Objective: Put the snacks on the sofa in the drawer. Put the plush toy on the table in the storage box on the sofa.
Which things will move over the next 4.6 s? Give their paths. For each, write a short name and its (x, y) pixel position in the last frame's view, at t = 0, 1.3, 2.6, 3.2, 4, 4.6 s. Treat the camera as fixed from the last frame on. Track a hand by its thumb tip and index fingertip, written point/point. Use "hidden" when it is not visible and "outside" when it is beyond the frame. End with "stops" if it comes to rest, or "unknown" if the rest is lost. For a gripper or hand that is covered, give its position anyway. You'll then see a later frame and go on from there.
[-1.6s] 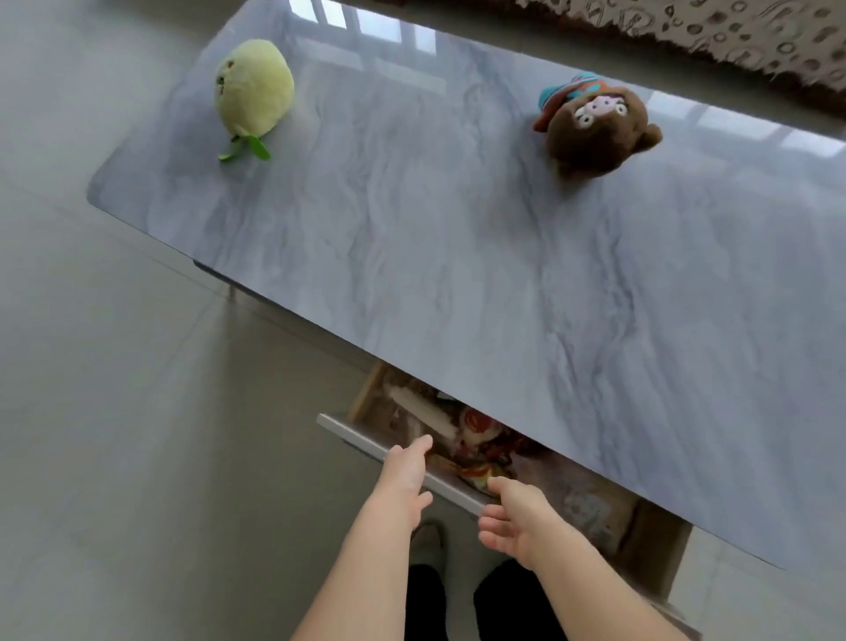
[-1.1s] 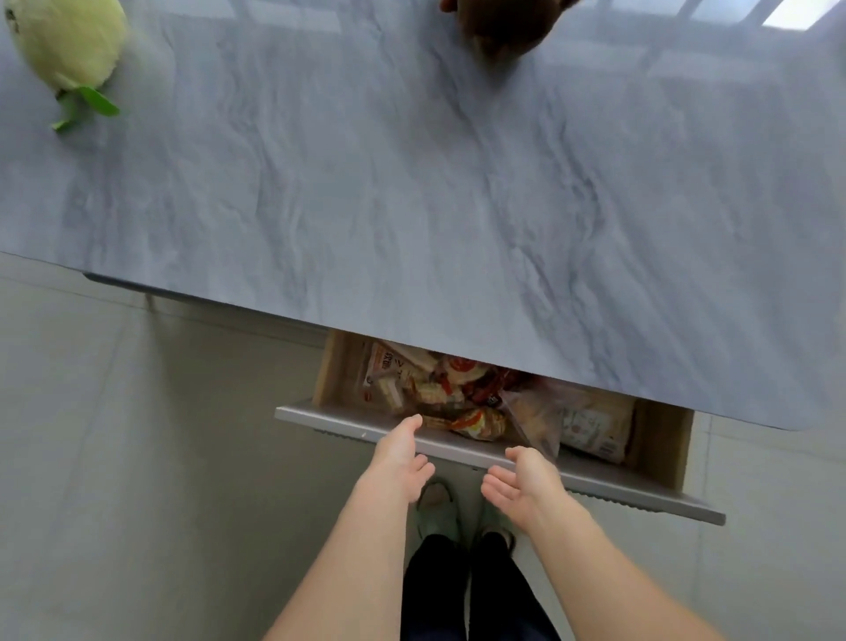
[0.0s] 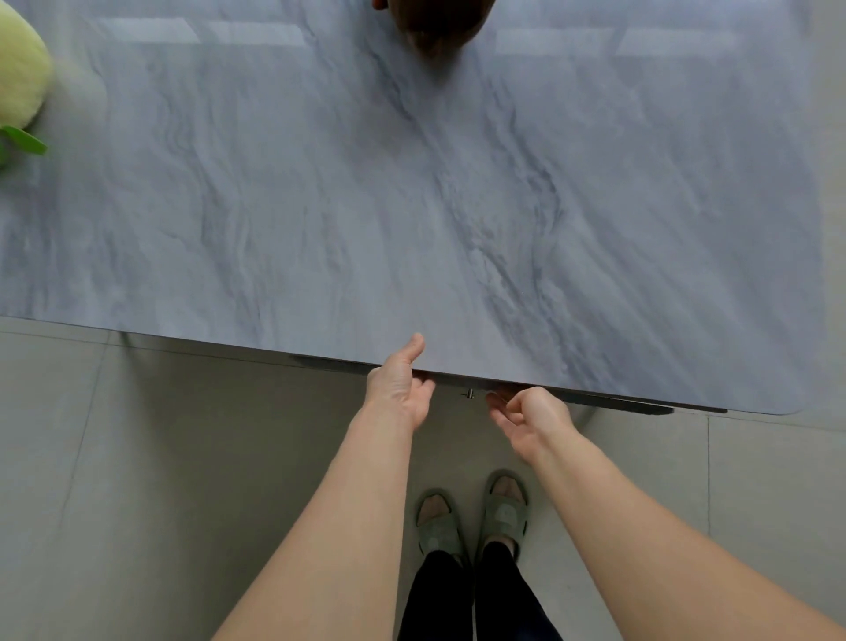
wooden drawer with gray front: (478, 386) (480, 426) (480, 426) hidden hidden hidden

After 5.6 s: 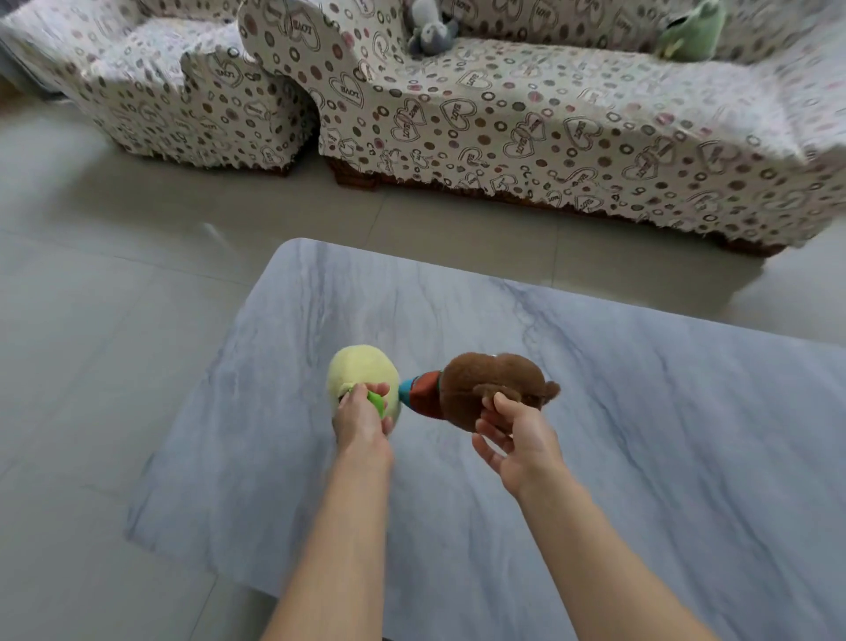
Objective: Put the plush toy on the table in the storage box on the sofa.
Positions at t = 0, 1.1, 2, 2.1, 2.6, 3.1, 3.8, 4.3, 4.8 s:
yellow fruit plush with green leaves: (362, 378) outside hidden hidden hidden hidden hidden hidden hidden
brown plush with red and blue outfit: (484, 390) outside hidden hidden hidden hidden hidden hidden hidden
left hand: (365, 391)/(381, 387) outside unknown

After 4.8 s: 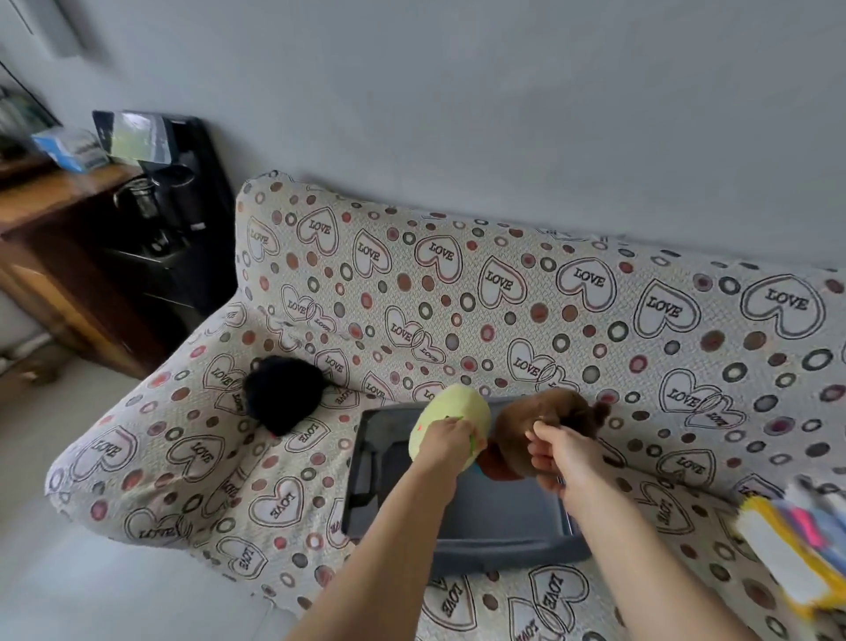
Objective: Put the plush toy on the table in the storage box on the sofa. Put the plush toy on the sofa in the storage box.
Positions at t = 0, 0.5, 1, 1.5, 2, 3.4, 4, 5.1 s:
yellow fruit plush with green leaves: (451, 418) (463, 443) stops
brown plush with red and blue outfit: (539, 428) (506, 474) stops
left hand: (471, 430)/(480, 435) (367, 394)/(378, 392) outside unknown
right hand: (533, 424)/(525, 433) (466, 368)/(455, 372) (32, 462)/outside unknown

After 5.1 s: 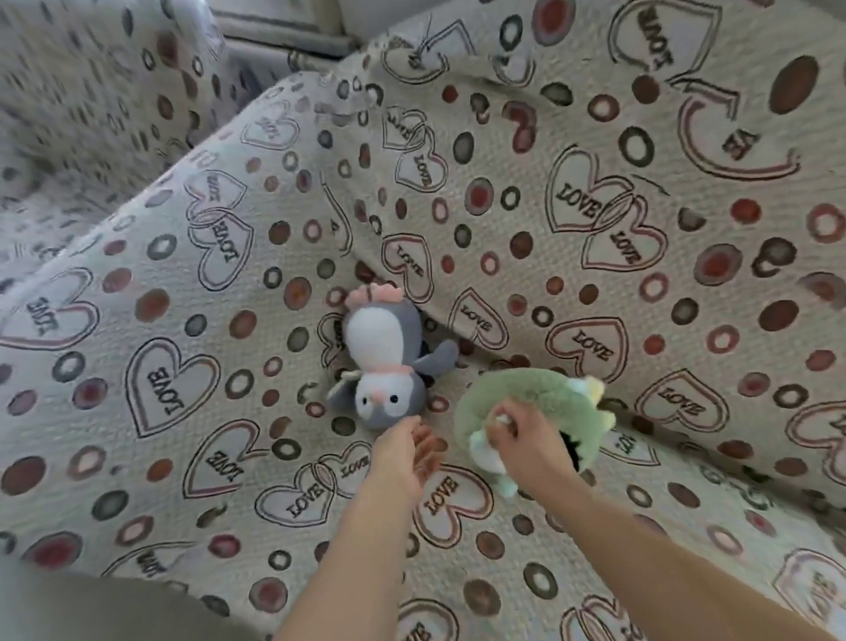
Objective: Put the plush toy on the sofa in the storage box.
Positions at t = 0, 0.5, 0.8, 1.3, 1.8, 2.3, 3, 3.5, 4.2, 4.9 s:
round green plush with black patch: (529, 423) (513, 409) (526, 413) outside hidden hidden hidden hidden hidden hidden
gray and white penguin plush: (385, 362) (386, 358) (408, 372) (622, 475) hidden hidden hidden hidden hidden hidden
left hand: (417, 420)/(428, 430) (396, 381)/(362, 396) (409, 391)/(387, 406) (643, 549)/(593, 522) unknown
right hand: (492, 421)/(491, 430) (466, 390)/(466, 399) (502, 401)/(500, 406) outside unknown

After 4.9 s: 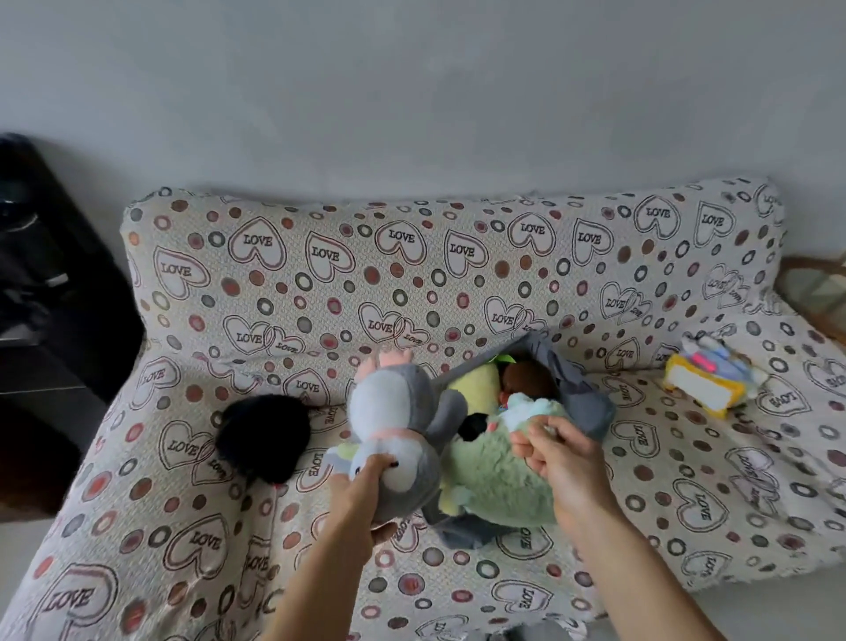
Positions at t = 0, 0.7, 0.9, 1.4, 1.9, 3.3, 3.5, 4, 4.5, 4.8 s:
round green plush with black patch: (502, 469) (519, 439) (519, 439) (519, 439) (519, 439) (519, 439) (519, 439) (519, 439) (519, 439) (447, 476)
gray and white penguin plush: (397, 436) (452, 427) (444, 439) (439, 438) (416, 454) (338, 445) stops
black furry plush: (263, 437) (263, 437) (263, 437) (263, 437) (263, 437) (281, 455) (271, 435) (342, 412) (370, 451) (370, 451)
gray fabric storage box: (516, 430) (516, 430) (514, 434) (511, 421) (499, 418) (402, 416) (408, 413) (420, 414) (429, 419) (429, 419)
left hand: (393, 458)/(376, 479) (444, 447)/(425, 453) (414, 460)/(391, 461) (410, 438)/(412, 427) (395, 437)/(397, 420) (271, 416)/(255, 449) (258, 402)/(249, 422) (325, 380)/(319, 388) (387, 435)/(370, 432) (435, 448)/(423, 440)
right hand: (526, 424)/(521, 425) (481, 424)/(478, 415) (455, 443)/(457, 434) (418, 462)/(450, 427) (420, 475)/(420, 441) (308, 427)/(308, 423) (308, 423)/(309, 421) (360, 416)/(353, 405) (428, 445)/(418, 443) (450, 434)/(444, 424)

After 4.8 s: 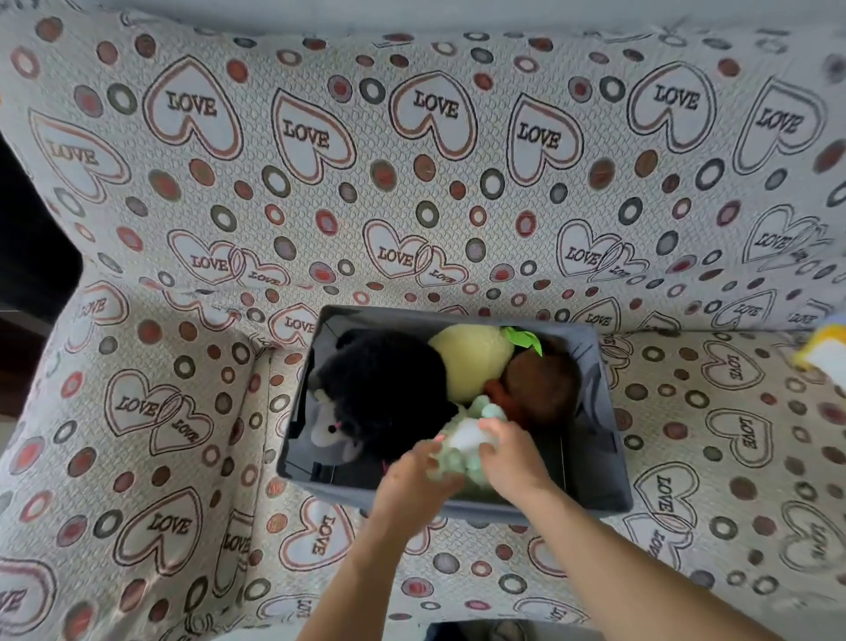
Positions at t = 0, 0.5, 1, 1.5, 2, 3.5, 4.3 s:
round green plush with black patch: (473, 444) (581, 457) stops
blue plush with yellow and white trim: (825, 350) (825, 350) (825, 350) (825, 350) (825, 350) outside outside
gray fabric storage box: (456, 414) (448, 409) (563, 445) (729, 437) (739, 411) (843, 435) (829, 428)
left hand: (460, 474)/(444, 448) (534, 510)/(540, 500) (664, 538)/(668, 529) outside outside outside (823, 419)/(790, 397)
right hand: (485, 445)/(478, 422) (612, 433)/(617, 415) (743, 443)/(747, 440) outside outside outside outside

